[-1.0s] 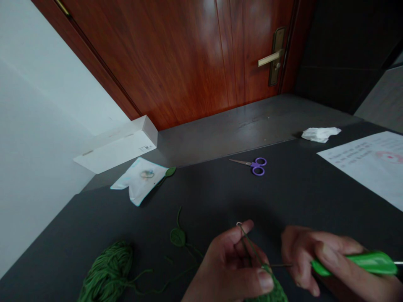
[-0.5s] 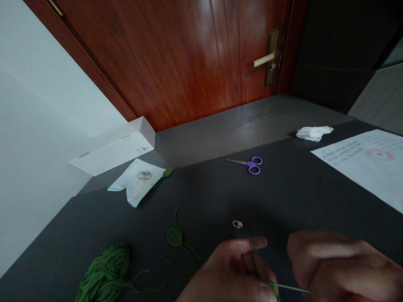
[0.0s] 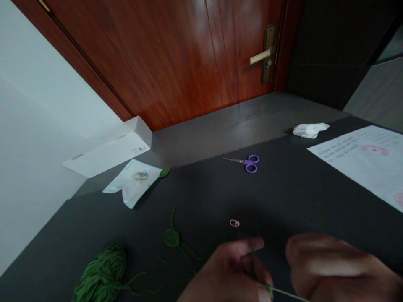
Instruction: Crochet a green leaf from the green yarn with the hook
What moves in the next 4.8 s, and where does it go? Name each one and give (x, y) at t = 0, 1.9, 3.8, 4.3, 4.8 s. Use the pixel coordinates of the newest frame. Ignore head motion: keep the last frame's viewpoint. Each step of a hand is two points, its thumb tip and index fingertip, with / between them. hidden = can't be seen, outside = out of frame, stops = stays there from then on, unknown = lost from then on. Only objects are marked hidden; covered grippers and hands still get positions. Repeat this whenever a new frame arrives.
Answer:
green-handled crochet hook: (296, 297) hidden hidden hidden (295, 285)
left hand: outside/(265, 248) outside/(286, 282) outside/(260, 226) outside/(258, 225) outside/(258, 223)

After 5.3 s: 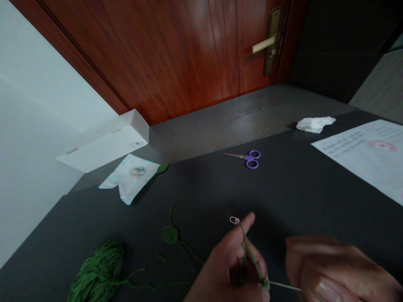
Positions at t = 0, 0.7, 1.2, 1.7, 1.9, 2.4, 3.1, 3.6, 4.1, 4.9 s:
green-handled crochet hook: (293, 288) (355, 276) (337, 245) (372, 292) (364, 274) (317, 231) (316, 231) (325, 233) (327, 236) (320, 237)
large green crocheted leaf in progress: (264, 286) (246, 281) (250, 278) (253, 277) (253, 278) (253, 278) (253, 278) (253, 279) (256, 282) (265, 289)
left hand: outside/(255, 216) (270, 291)/(251, 211) (268, 278)/(243, 208) (263, 269)/(239, 206) (263, 269)/(239, 206) (265, 269)/(240, 205) (264, 266)/(240, 205) (262, 265)/(239, 205) (266, 272)/(240, 206) outside/(246, 218)
right hand: (320, 297)/outside (296, 259)/outside (290, 226)/(300, 283) (322, 271)/outside (313, 248)/(311, 301) (280, 212)/(299, 260) (278, 211)/(296, 258) (279, 216)/(297, 268) (277, 217)/(293, 270) (278, 221)/(291, 276)

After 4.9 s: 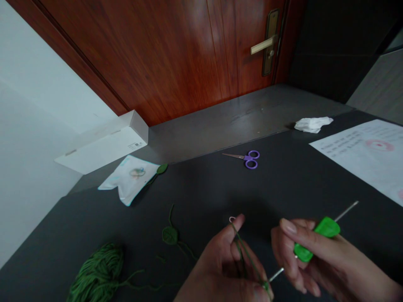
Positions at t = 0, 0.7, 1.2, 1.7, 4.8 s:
green-handled crochet hook: (318, 237) hidden hidden (378, 301) (314, 258)
large green crocheted leaf in progress: (264, 289) hidden hidden (249, 287) outside
left hand: outside/(245, 219) outside/(278, 257) (279, 301)/(273, 250) outside/(252, 219) (274, 295)/(243, 215)

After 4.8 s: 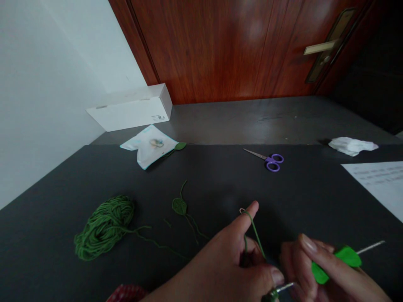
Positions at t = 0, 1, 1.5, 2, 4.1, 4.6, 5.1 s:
green-handled crochet hook: (335, 263) (359, 264) (359, 265) (360, 266) (366, 298) (383, 280) outside
large green crocheted leaf in progress: (271, 296) (277, 290) (274, 293) (272, 297) (263, 263) (285, 276) (304, 282)
left hand: (279, 281)/(255, 207) (283, 298)/(261, 211) (287, 291)/(261, 211) (298, 292)/(266, 218) (260, 227)/(229, 184) (274, 223)/(242, 180) (277, 222)/(237, 176)
right hand: (296, 237)/(306, 295) (312, 237)/(318, 297) unknown

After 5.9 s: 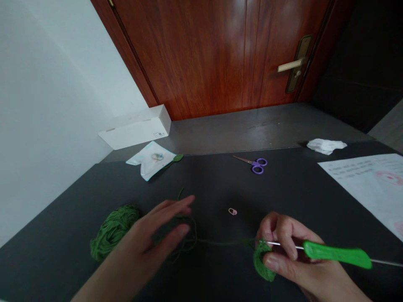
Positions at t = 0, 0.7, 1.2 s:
green-handled crochet hook: (335, 254) (339, 258) (343, 261)
left hand: (188, 225)/(194, 203) (261, 243)/(270, 222) (277, 253)/(260, 195)
right hand: (265, 255)/(291, 263) (272, 260)/(294, 265) (312, 242)/(277, 252)

